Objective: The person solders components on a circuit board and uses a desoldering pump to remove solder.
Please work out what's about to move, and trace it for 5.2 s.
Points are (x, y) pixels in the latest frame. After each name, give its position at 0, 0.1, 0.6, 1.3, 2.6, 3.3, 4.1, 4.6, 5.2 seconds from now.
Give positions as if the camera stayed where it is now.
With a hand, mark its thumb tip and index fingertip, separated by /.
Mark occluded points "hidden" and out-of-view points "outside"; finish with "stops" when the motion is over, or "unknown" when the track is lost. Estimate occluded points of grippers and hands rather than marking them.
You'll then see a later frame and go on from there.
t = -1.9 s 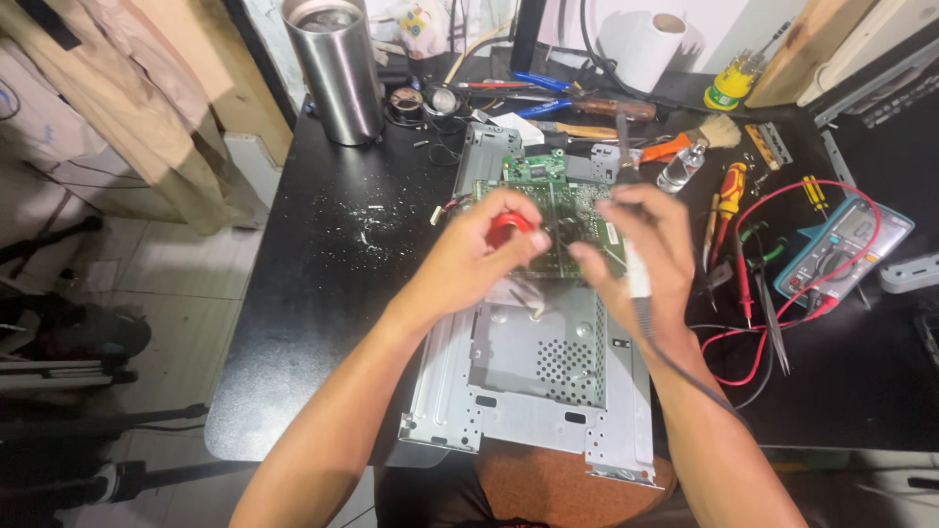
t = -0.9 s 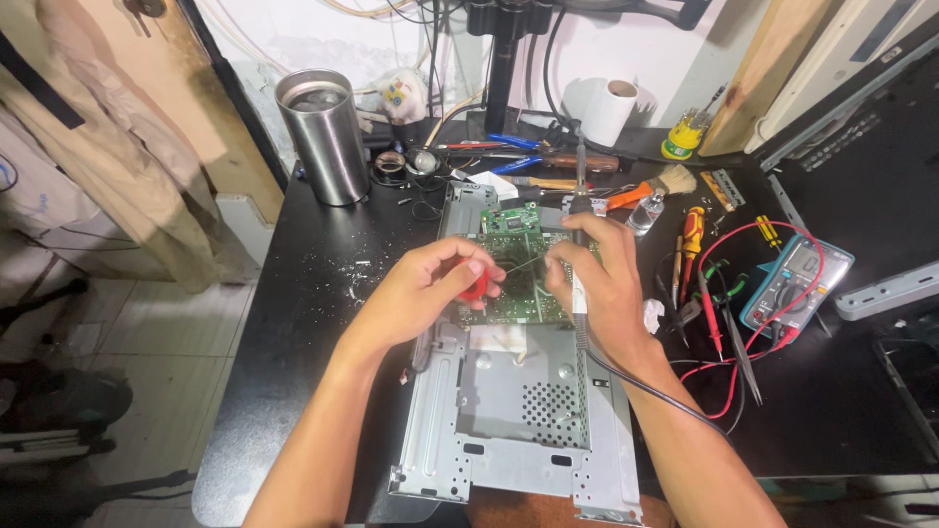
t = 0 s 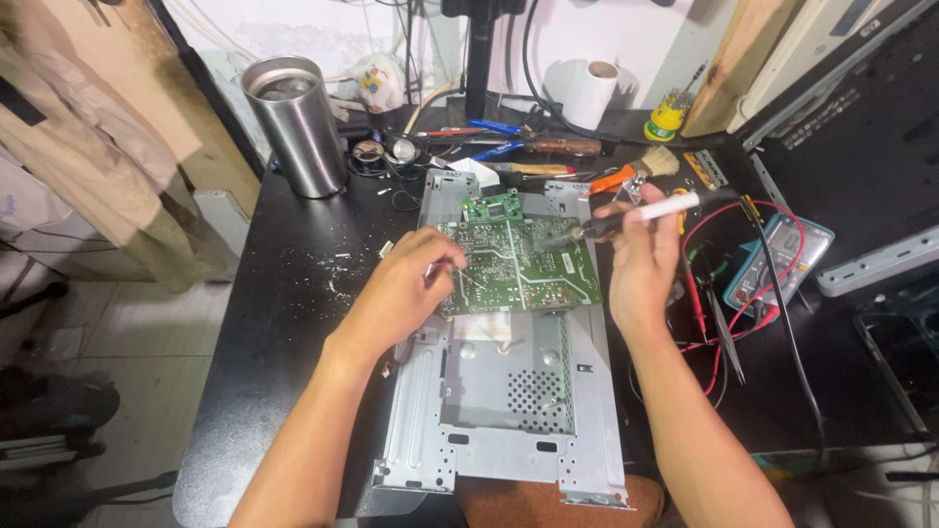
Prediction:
soldering iron with white handle: (634, 217) (622, 219) (599, 234) (594, 237) (593, 240) (596, 240) (600, 246) stops
left hand: (449, 270)/(459, 261) (451, 274)/(457, 256) (457, 274)/(454, 247) (466, 277)/(462, 251) stops
right hand: (633, 213)/(643, 187) (625, 215)/(636, 185) (599, 227)/(618, 190) (591, 224)/(614, 192) (590, 231)/(607, 201) (594, 233)/(609, 208) (600, 241)/(618, 224) stops

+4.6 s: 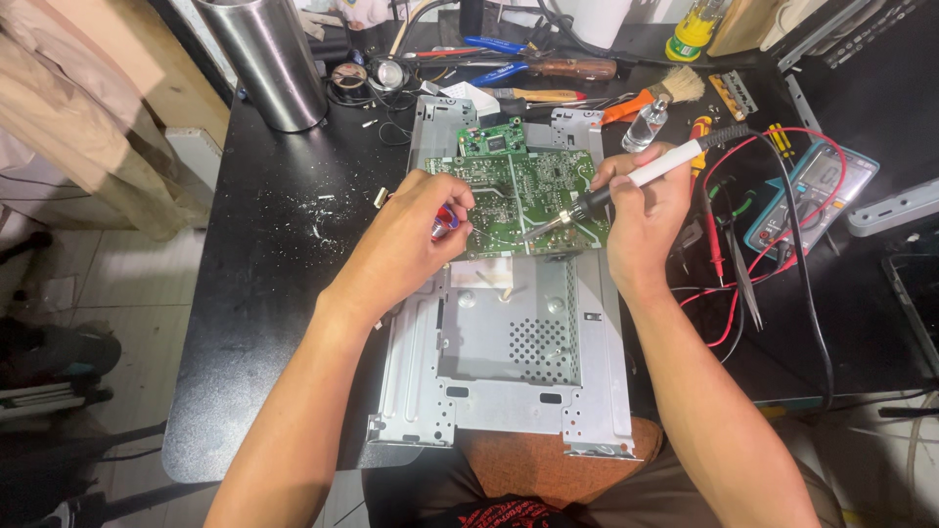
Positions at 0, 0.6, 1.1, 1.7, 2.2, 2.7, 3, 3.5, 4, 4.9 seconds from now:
soldering iron with white handle: (619, 185) (617, 188) (618, 186) (619, 185) (647, 165) (666, 144) (668, 142) (671, 140) (669, 139) (661, 158)
red spool of solder wire: (443, 221) (441, 219) (441, 220) (447, 222) (397, 189) (355, 180) (337, 177) (340, 183) stops
left hand: (469, 231)/(466, 202) (466, 228)/(463, 199) (468, 231)/(466, 203) (472, 231)/(469, 203) (430, 182)/(423, 168) (338, 152)/(334, 148) (363, 172)/(346, 161) (371, 202)/(369, 161) (389, 291)/(390, 222) (359, 229)/(349, 185)
right hand: (617, 179)/(642, 160) (615, 183)/(641, 165) (617, 180)/(643, 162) (617, 177)/(643, 161) (649, 155)/(667, 150) (670, 137)/(676, 130) (670, 133)/(676, 129) (673, 134)/(683, 126) (670, 134)/(680, 125) (664, 146)/(669, 144)

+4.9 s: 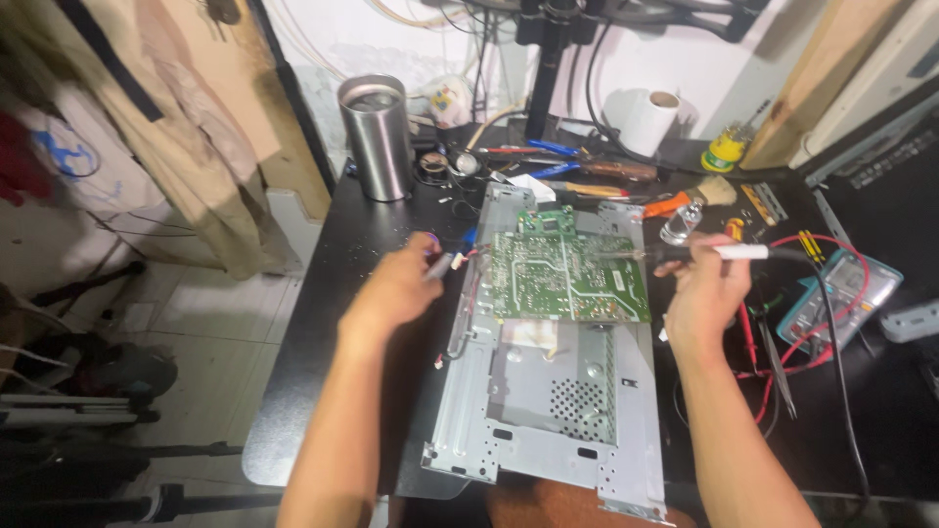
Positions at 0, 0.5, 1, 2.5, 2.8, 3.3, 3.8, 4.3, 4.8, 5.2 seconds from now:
soldering iron with white handle: (700, 252) (675, 264) (668, 265) (668, 268) (667, 267) (665, 269) (666, 270) (665, 269) (665, 268) (678, 269)
blue and silver desoldering pump: (445, 261) (409, 186) (469, 208) (489, 227) (493, 233) (499, 244) (507, 250) (513, 253) (520, 258) (469, 227)
left hand: (433, 282)/(431, 246) (435, 214)/(420, 176) (485, 223)/(465, 190) (482, 225)/(490, 208) (490, 231)/(491, 218) (504, 244)/(499, 229) (515, 252)/(507, 234) (525, 257)/(517, 240) (535, 264)/(525, 247) (470, 223)/(465, 200)
right hand: (702, 243)/(707, 242) (672, 252)/(687, 251) (662, 257)/(679, 255) (661, 258)/(677, 258) (660, 257)/(675, 260) (660, 259)/(676, 257) (660, 259)/(677, 258) (660, 257)/(675, 261) (661, 257)/(677, 260) (673, 254)/(689, 256)

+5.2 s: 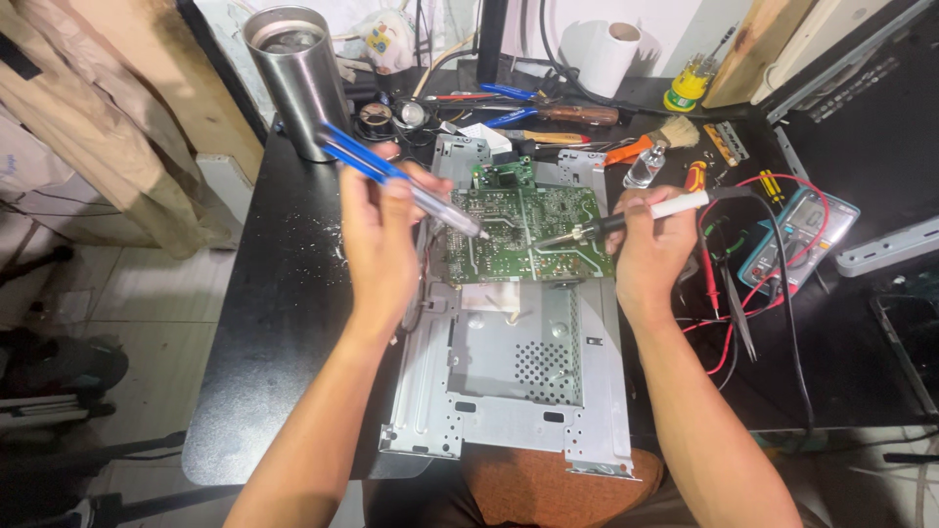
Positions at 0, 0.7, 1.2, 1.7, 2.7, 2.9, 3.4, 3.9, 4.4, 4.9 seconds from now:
blue and silver desoldering pump: (403, 185) (292, 181) (258, 177) (255, 178) (368, 173) (417, 190) (441, 198) (450, 204) (455, 207) (461, 211)
left hand: (403, 181)/(396, 153) (182, 158)/(275, 181) (229, 158)/(255, 171) (238, 161)/(255, 169) (360, 174)/(372, 156) (418, 191)/(421, 166) (451, 203)/(449, 181) (463, 210)/(461, 192) (469, 217)/(468, 196) (477, 223)/(474, 201)

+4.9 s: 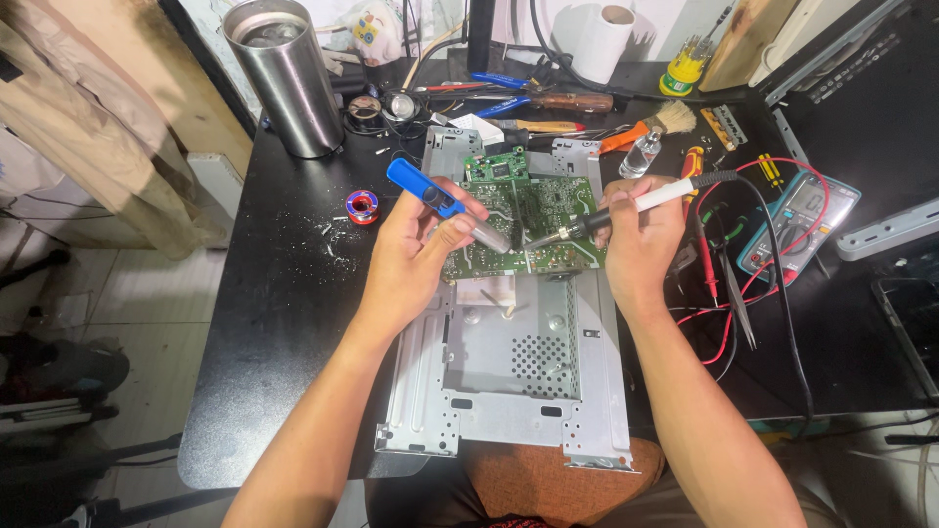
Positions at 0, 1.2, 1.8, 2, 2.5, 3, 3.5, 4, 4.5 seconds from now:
soldering iron with white handle: (624, 207) (642, 203) (643, 198) (645, 198) (645, 200) (635, 208) (628, 210) stops
blue and silver desoldering pump: (450, 207) (351, 174) (269, 184) (218, 185) (217, 174) (396, 181) (433, 190) (444, 199) (457, 207)
left hand: (467, 219)/(464, 196) (327, 160)/(357, 142) (154, 158)/(257, 189) (121, 176)/(205, 191) (172, 166)/(216, 169) (394, 184)/(398, 150) (442, 199)/(437, 169) (453, 206)/(450, 182) (475, 219)/(463, 195)
right hand: (619, 194)/(634, 193) (637, 188)/(655, 189) (637, 184)/(652, 186) (639, 183)/(653, 187) (640, 186)/(655, 186) (631, 193)/(648, 191) (622, 197)/(638, 194) stops

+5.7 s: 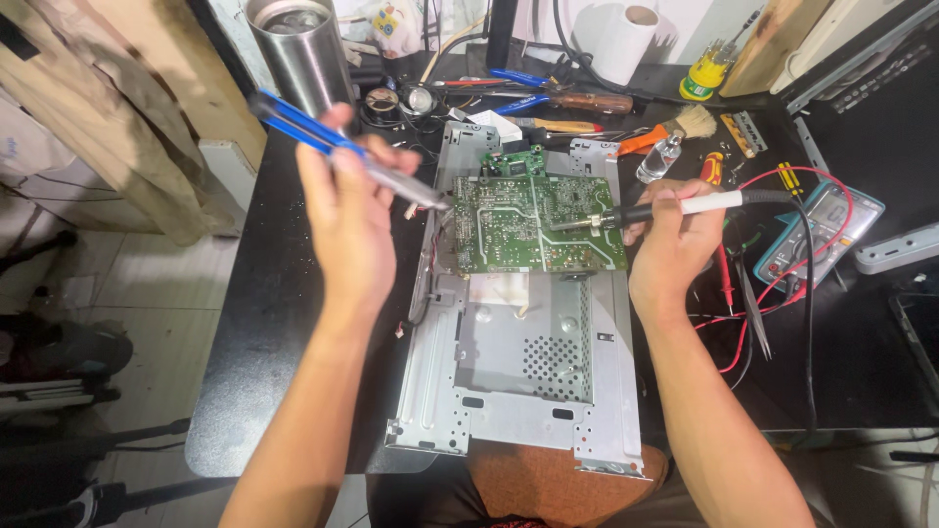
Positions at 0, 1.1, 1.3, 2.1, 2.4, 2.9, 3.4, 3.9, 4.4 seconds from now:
soldering iron with white handle: (668, 208) (669, 205) (659, 210) (647, 213) stops
blue and silver desoldering pump: (357, 157) (246, 162) (276, 153) (449, 188) (474, 205) (483, 212) (492, 221) (498, 225) (499, 225)
left hand: (350, 152)/(354, 117) (197, 146)/(242, 150) (237, 143)/(259, 114) (460, 201)/(452, 166) (493, 223)/(483, 189) (500, 229)/(490, 193) (509, 239)/(502, 208) (512, 245)/(508, 213) (514, 240)/(511, 213)
right hand: (663, 191)/(679, 194) (665, 190)/(682, 192) (654, 195)/(672, 194) (645, 198)/(663, 196) stops

